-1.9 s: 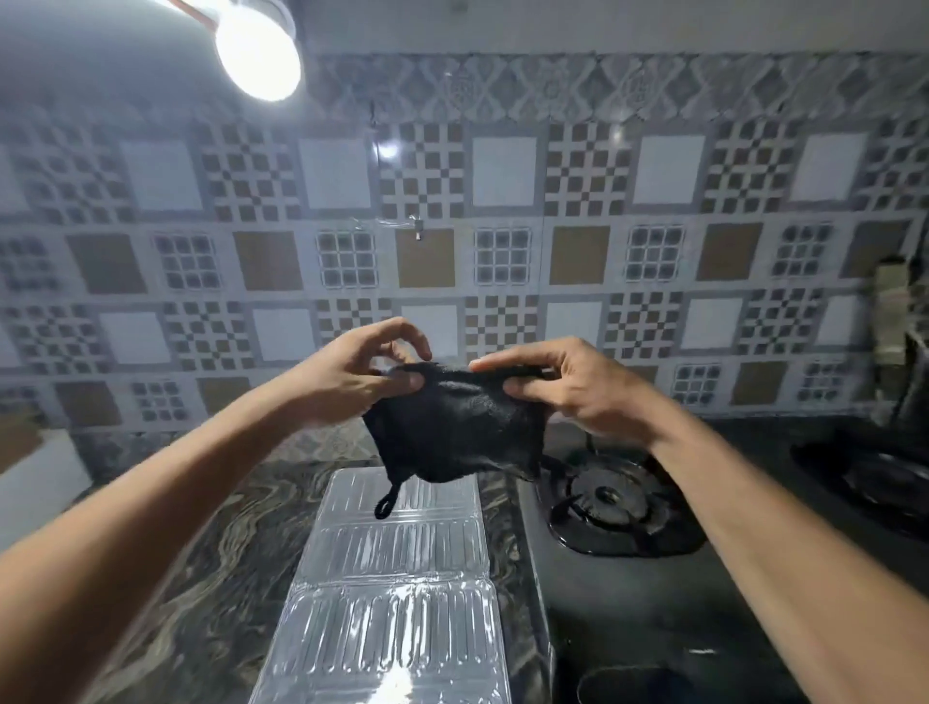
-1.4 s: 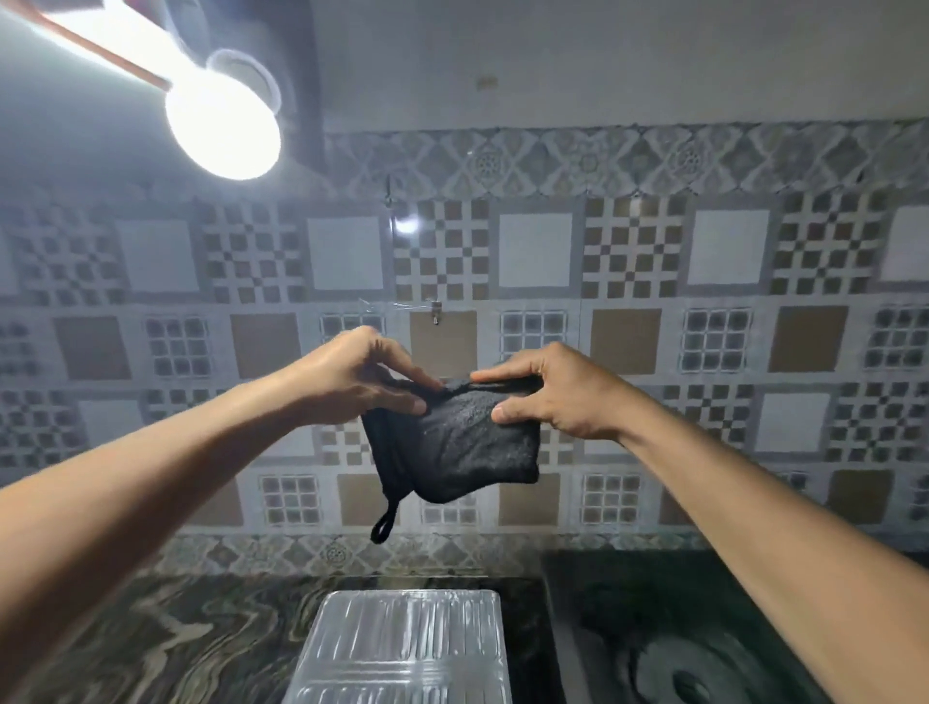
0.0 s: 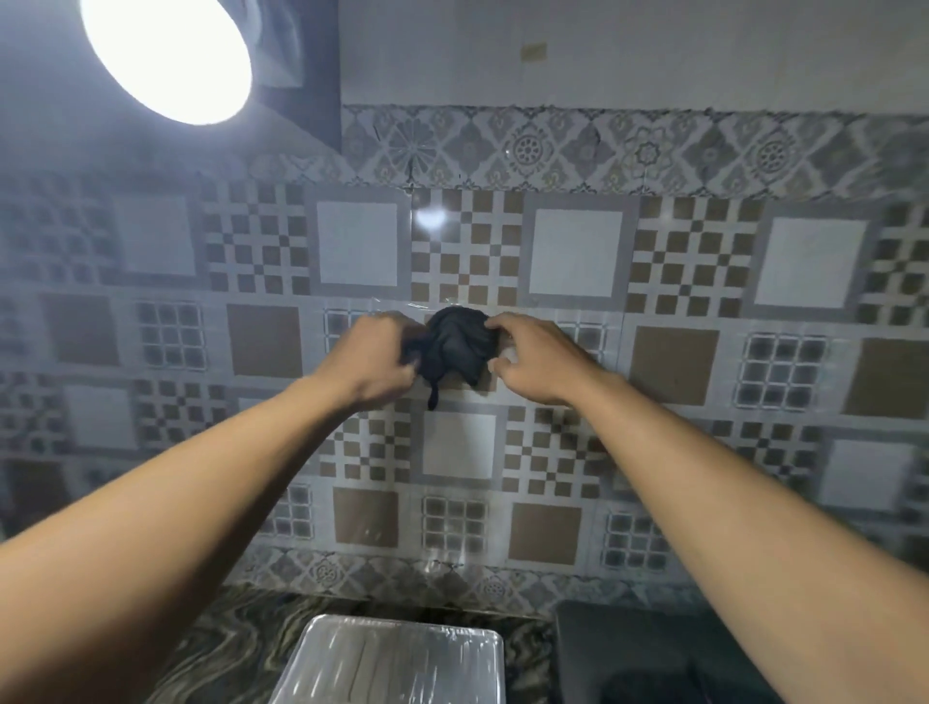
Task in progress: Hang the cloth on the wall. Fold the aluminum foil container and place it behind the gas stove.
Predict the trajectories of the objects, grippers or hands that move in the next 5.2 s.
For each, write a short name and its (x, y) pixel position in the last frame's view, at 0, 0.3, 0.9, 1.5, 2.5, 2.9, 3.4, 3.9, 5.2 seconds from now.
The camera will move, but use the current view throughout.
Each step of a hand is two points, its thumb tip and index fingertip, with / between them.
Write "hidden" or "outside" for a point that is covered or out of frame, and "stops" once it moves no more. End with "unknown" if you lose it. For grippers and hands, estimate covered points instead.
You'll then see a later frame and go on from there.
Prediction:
aluminum foil splash guard: (399, 665) (399, 665) (399, 665) outside outside outside outside (332, 693) (565, 545)
left hand: (419, 354)/(431, 331) (397, 469)/(372, 430) outside outside outside outside outside outside (497, 582)/(505, 499)
right hand: (494, 362)/(488, 319) (447, 457)/(455, 395) outside/(300, 662) outside (287, 699)/(281, 674) (317, 658)/(282, 672) (322, 632)/(253, 662) (350, 651)/(369, 586) (657, 494)/(614, 466)

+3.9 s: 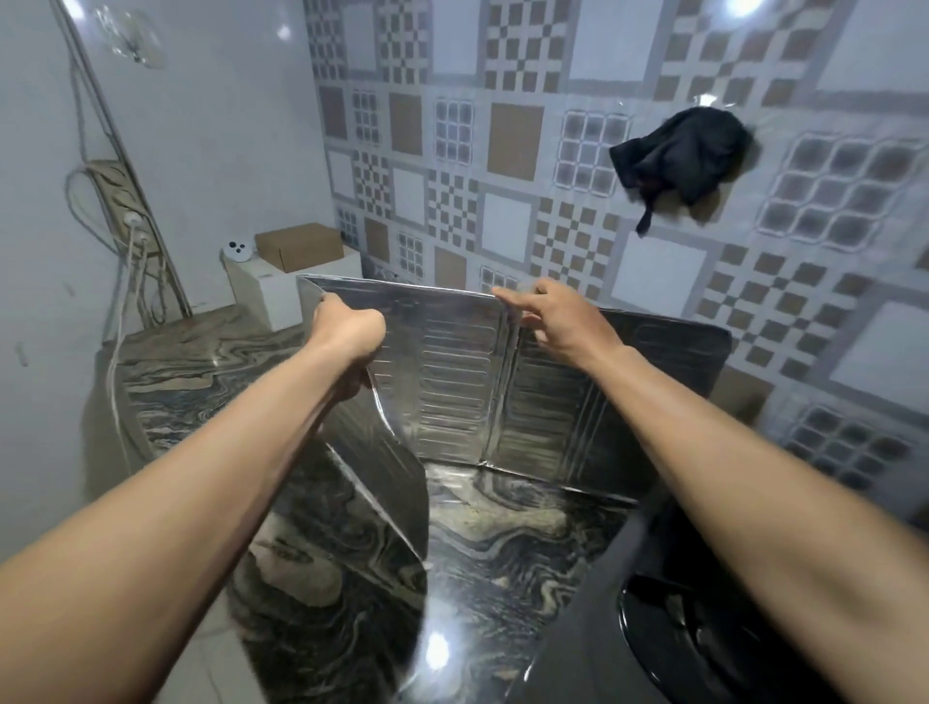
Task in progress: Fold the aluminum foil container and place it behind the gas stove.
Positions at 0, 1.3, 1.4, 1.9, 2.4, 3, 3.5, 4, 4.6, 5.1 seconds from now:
aluminum foil splash guard: (486, 392) (747, 410) (761, 412) (797, 426) (854, 450) (852, 438) (851, 434) (866, 442) (860, 457) (851, 446)
left hand: (361, 332)/(336, 307) (616, 359)/(665, 314) (641, 371)/(692, 324) (689, 399)/(750, 369) (700, 423)/(716, 409) (669, 406)/(706, 351) (662, 384)/(682, 323) (713, 373)/(713, 311) (713, 377)/(743, 305) (839, 466)/(888, 391)
right hand: (492, 346)/(521, 326) (885, 390)/(834, 338) (903, 405)/(860, 349) (898, 394)/(835, 335) (759, 379)/(756, 304) (693, 367)/(709, 295) (697, 374)/(706, 294) (787, 382)/(759, 342) (862, 411)/(841, 372) outside

